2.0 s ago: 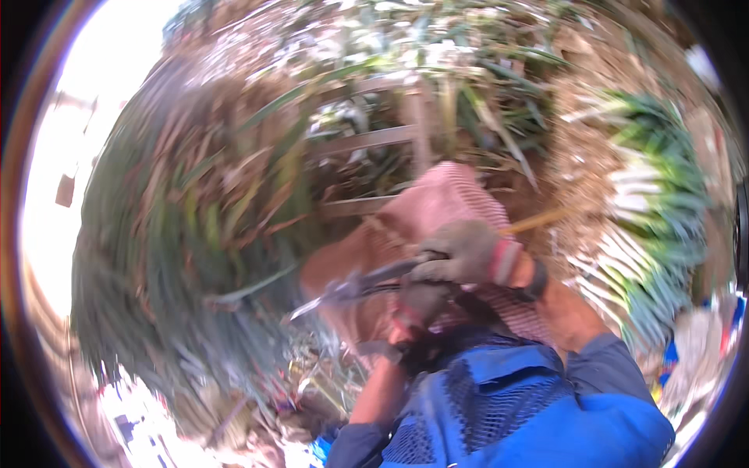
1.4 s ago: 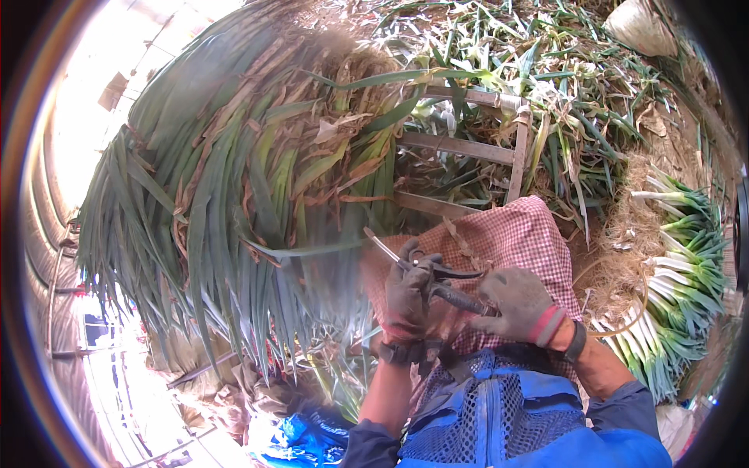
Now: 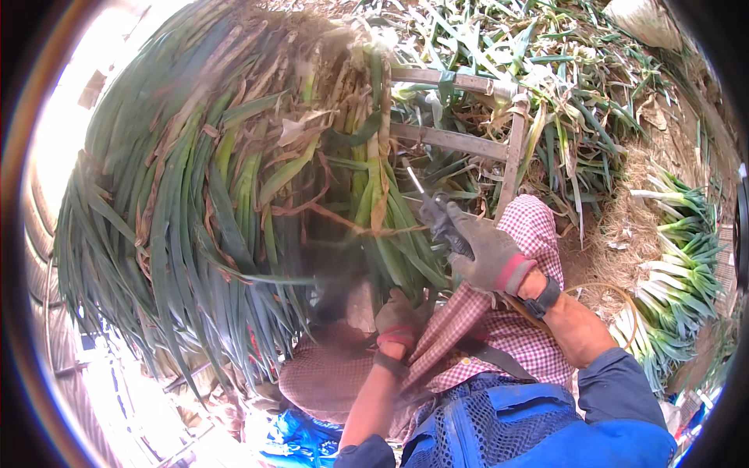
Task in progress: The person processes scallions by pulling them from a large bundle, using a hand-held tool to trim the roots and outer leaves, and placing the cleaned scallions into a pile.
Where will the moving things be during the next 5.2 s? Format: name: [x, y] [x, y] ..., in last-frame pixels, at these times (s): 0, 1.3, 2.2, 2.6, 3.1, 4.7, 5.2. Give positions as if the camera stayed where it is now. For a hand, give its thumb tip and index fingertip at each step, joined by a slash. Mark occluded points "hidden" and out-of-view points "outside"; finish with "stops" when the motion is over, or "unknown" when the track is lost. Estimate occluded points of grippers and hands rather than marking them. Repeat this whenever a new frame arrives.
black air gun with metal nozzle: [442, 222] [411, 150] [428, 224] [399, 226] [396, 127] [423, 168] [423, 174]
scallion: [377, 175] [375, 154] [410, 180] stops
scallion: hidden hidden [358, 141] [357, 147] [366, 145] [398, 190] [407, 198]
left hand: [435, 300]/[398, 299] [404, 206]/[384, 197] [388, 222]/[385, 221] [364, 191]/[350, 186] [380, 195]/[358, 189] [425, 244]/[404, 239] [437, 258]/[412, 248]
right hand: [452, 258]/[455, 202] [424, 175]/[416, 136] [446, 254]/[442, 202] [414, 251]/[406, 210] [399, 150]/[399, 115] [433, 200]/[432, 160] [438, 202]/[430, 165]

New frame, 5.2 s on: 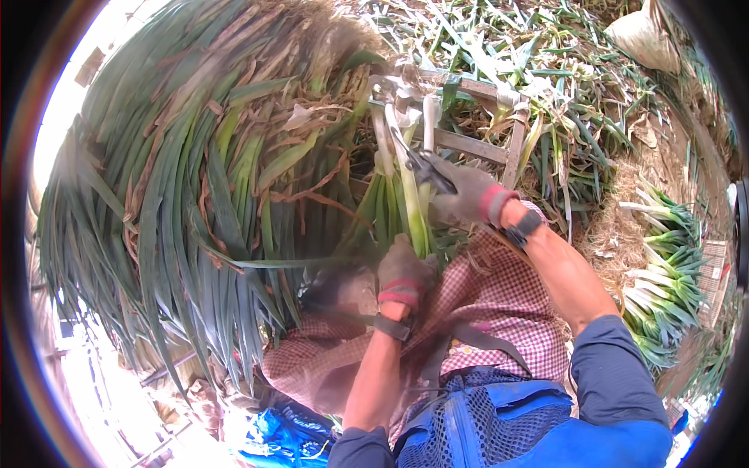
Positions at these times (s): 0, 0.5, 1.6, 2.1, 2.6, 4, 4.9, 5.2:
black air gun with metal nozzle: [426, 171] [493, 232] [447, 223] [412, 175] [429, 157] [448, 194] [437, 225] [423, 227]
scallion: [425, 199] [425, 199] [425, 199] [425, 199] [425, 199] [464, 155] [433, 161] [433, 161]
scallion: [410, 193] [475, 191] [447, 157] [447, 157] [447, 157] [495, 172] [480, 176] [480, 176]
scallion: hidden [387, 160] [387, 160] [380, 159] [391, 155] [482, 161] [451, 170] [451, 170]
left hand: [433, 256]/[408, 245] [488, 281]/[469, 269] [289, 102]/[304, 101] [378, 189]/[367, 186] [398, 197]/[386, 187] [449, 255]/[437, 243] [416, 276]/[407, 270] [349, 209]/[340, 208]
right hand: [440, 200]/[433, 163] [503, 268]/[502, 212] [455, 254]/[457, 204] [418, 199]/[420, 163] [433, 182]/[432, 155] [451, 225]/[460, 178] [446, 258]/[444, 205] [434, 256]/[435, 207]

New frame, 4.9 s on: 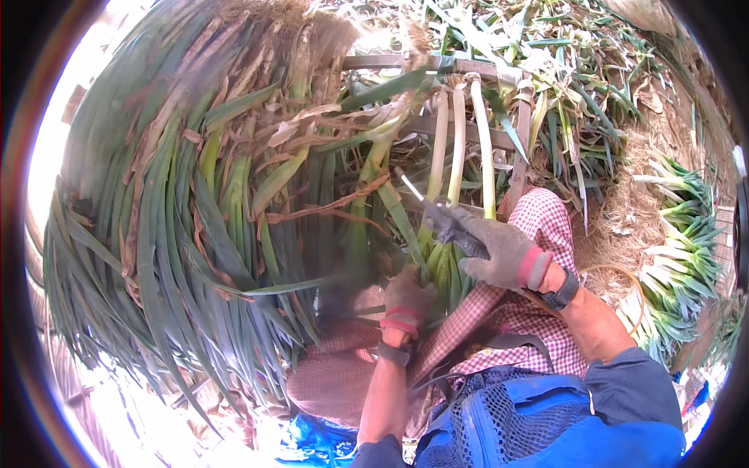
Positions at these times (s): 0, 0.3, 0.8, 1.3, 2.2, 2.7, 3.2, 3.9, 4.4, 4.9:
black air gun with metal nozzle: [447, 227] [433, 230] [421, 214] [452, 251] [424, 222] [393, 126] [453, 233] [461, 168] [456, 213] [440, 212]
scallion: [374, 158] [374, 158] [351, 131] [386, 153] [382, 164] [378, 166] [384, 178] [448, 198] [444, 166] [444, 166]
left hand: [431, 278]/[421, 272] [353, 215]/[344, 215] [352, 182]/[344, 183] [379, 202]/[380, 200] [387, 212]/[384, 213] [387, 220]/[385, 219] [393, 238]/[393, 233] [454, 269]/[452, 261] [392, 193]/[390, 194] [399, 176]/[381, 168]
right hand: [461, 261]/[453, 204] [448, 260]/[443, 206] [434, 243]/[429, 186] [467, 283]/[454, 220] [440, 254]/[433, 194] [403, 151]/[403, 130] [472, 264]/[452, 211] [471, 207]/[467, 162] [469, 240]/[466, 187] [452, 244]/[445, 189]

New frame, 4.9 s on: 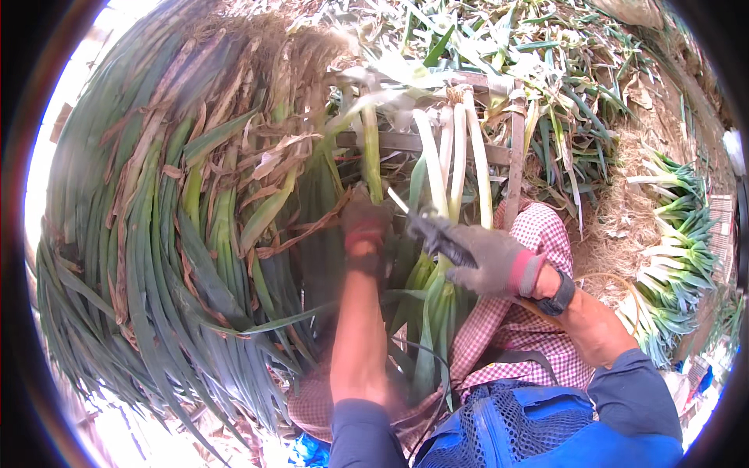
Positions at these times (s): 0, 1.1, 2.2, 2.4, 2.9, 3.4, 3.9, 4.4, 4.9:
black air gun with metal nozzle: [435, 238] [390, 148] [444, 247] [446, 217] [428, 234] [415, 240] [369, 155] [435, 279] [418, 228]
scallion: [372, 158] [369, 188] [485, 197] [491, 195] [434, 217] stops
curved scallion: hidden hidden hidden hidden [338, 185] [355, 199] [351, 195] [374, 187] [374, 183]
left hand: [390, 196]/[371, 188] [400, 229]/[373, 228] [482, 286]/[468, 264] [449, 266]/[442, 249] [366, 259]/[359, 248] [368, 267]/[361, 261] [381, 231]/[357, 220] [383, 238]/[367, 230] [375, 242]/[372, 247]
right hand: [449, 270]/[439, 213] [409, 172]/[405, 146] [462, 286]/[446, 225] [457, 255]/[452, 195] [438, 274]/[426, 212] [431, 276]/[417, 222] [383, 179]/[380, 154] [454, 305]/[436, 252] [435, 265]/[421, 216]

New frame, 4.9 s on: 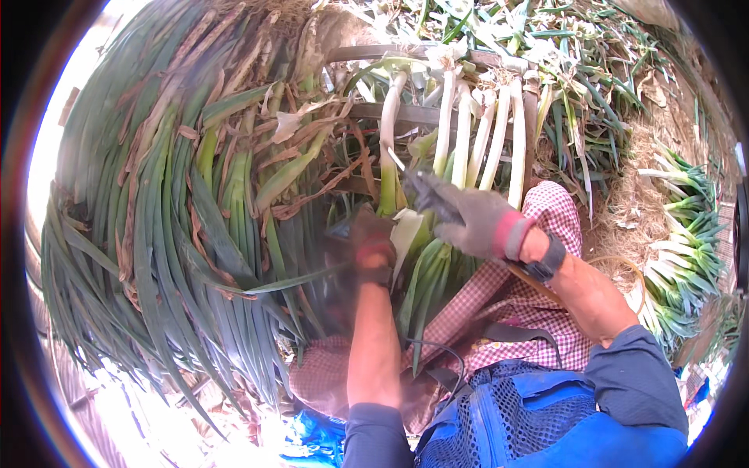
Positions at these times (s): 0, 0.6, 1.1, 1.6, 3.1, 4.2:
black air gun with metal nozzle: [429, 197] [420, 122] [471, 235] [452, 238] [429, 240] [432, 245]
curved scallion: [387, 154] [388, 157] [373, 136] [391, 151] [405, 158] [405, 158]
left hand: [386, 213]/[383, 218] [390, 223]/[381, 218] [380, 194]/[363, 185] [390, 229]/[386, 225] [367, 212]/[356, 207] [384, 213]/[350, 201]
right hand: [446, 234]/[434, 185] [424, 150]/[423, 117] [483, 276]/[461, 211] [465, 281]/[450, 216] [456, 272]/[427, 222] [454, 275]/[429, 213]

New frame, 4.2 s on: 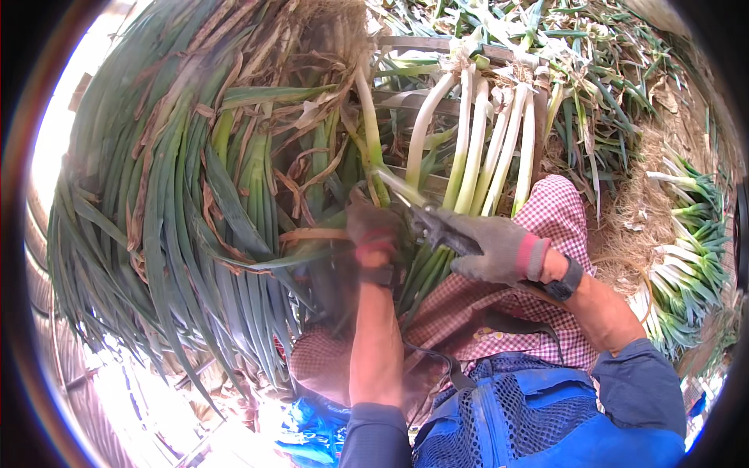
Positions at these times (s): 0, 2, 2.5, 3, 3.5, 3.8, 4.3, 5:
black air gun with metal nozzle: [439, 230] [432, 183] [458, 201] [443, 215] [430, 189] [428, 199] [393, 121] [426, 149]
scallion: [373, 146] [436, 220] [527, 175] stops
scallion: hidden hidden [330, 155] [370, 140] [366, 148] [369, 147] [381, 153] [420, 167]
left hand: [393, 200]/[360, 186] [452, 260]/[440, 232] [343, 209]/[325, 198] [395, 240]/[371, 219] [364, 194]/[358, 198] [377, 175]/[366, 167] [395, 197]/[389, 191] [423, 215]/[414, 207]
right hand: [460, 261]/[437, 199] [449, 209]/[441, 164] [470, 235]/[462, 172] [465, 243]/[452, 182] [439, 221]/[428, 163] [439, 238]/[426, 186] [409, 148]/[404, 109] [438, 180]/[432, 144]

